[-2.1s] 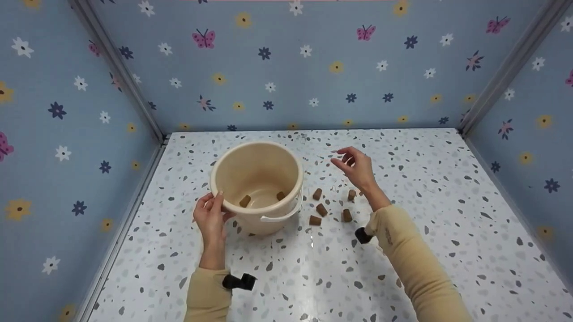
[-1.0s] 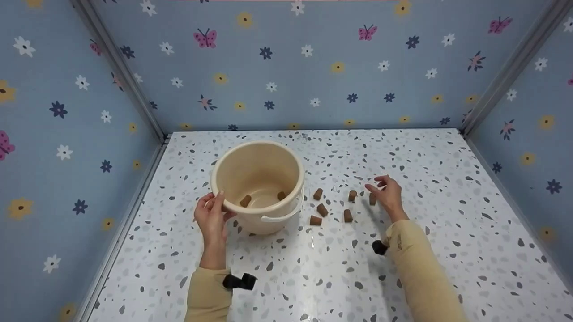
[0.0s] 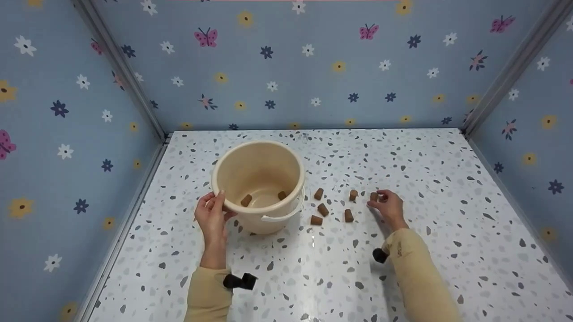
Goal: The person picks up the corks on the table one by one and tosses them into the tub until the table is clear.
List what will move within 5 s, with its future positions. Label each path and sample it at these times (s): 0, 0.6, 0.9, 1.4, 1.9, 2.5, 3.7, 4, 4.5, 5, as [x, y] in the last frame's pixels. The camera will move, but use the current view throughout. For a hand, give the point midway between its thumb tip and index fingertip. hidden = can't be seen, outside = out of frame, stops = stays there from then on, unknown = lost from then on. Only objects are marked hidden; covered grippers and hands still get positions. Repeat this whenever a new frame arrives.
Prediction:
brown cork: [373, 198] [374, 198] [374, 193] [367, 188] [352, 182] [330, 175] [277, 172] hidden hidden hidden
right hand: [367, 193] [367, 193] [366, 190] [359, 184] [343, 178] [321, 171] [270, 169] [267, 168] [278, 162] [298, 156]

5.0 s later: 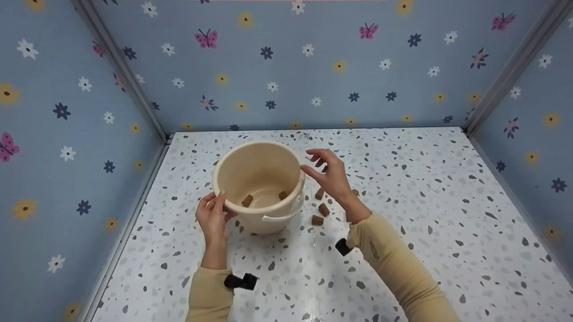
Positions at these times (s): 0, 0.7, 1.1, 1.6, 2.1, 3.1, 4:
brown cork: [355, 193] [355, 193] [355, 193] [355, 193] [355, 193] [354, 192] [342, 177]
right hand: [298, 156] [324, 160] [336, 167] [345, 178] [347, 185] [347, 191] [335, 175]

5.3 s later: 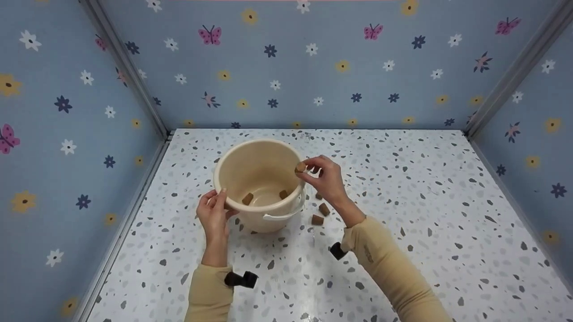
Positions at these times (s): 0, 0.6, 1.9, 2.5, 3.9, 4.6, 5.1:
brown cork: [301, 167] [283, 171] hidden hidden hidden hidden hidden
right hand: [293, 165] [275, 169] [288, 173] [304, 182] [341, 198] [343, 207] [342, 209]

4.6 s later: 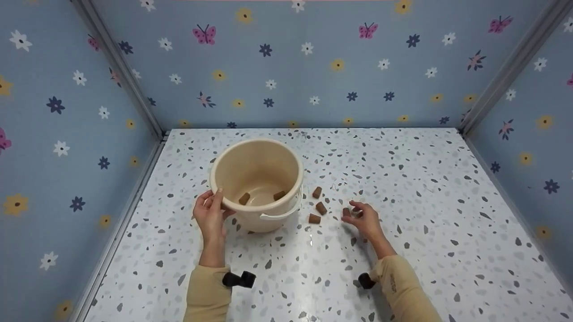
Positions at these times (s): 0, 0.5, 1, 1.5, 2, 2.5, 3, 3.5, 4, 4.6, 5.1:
brown cork: [346, 213] [347, 213] [346, 213] [343, 210] [340, 198] [329, 185] [316, 172] [299, 166] [283, 168] [274, 184] [267, 197]
right hand: [340, 205] [339, 208] [338, 209] [336, 206] [331, 194] [320, 180] [307, 169] [291, 163] [275, 165] [267, 164] [273, 164]

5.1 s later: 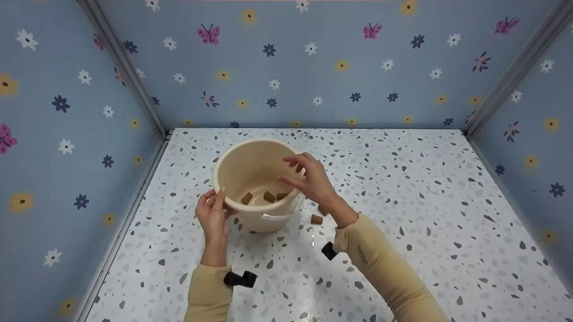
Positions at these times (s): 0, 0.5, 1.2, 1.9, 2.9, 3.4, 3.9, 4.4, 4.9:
right hand: [276, 164] [289, 168] [309, 179] [310, 199] [312, 213] [311, 215] [311, 216] [311, 214] [310, 211]

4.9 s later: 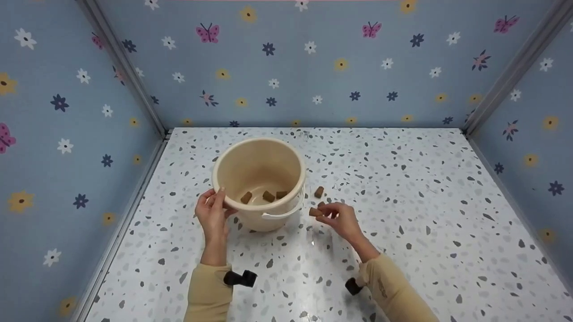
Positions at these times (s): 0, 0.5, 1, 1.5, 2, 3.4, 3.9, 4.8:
brown cork: [315, 212] [312, 205] [304, 194] [293, 180] [284, 171] hidden hidden hidden
right hand: [310, 209] [307, 203] [301, 192] [288, 177] [280, 169] [297, 161] [309, 167] [315, 190]

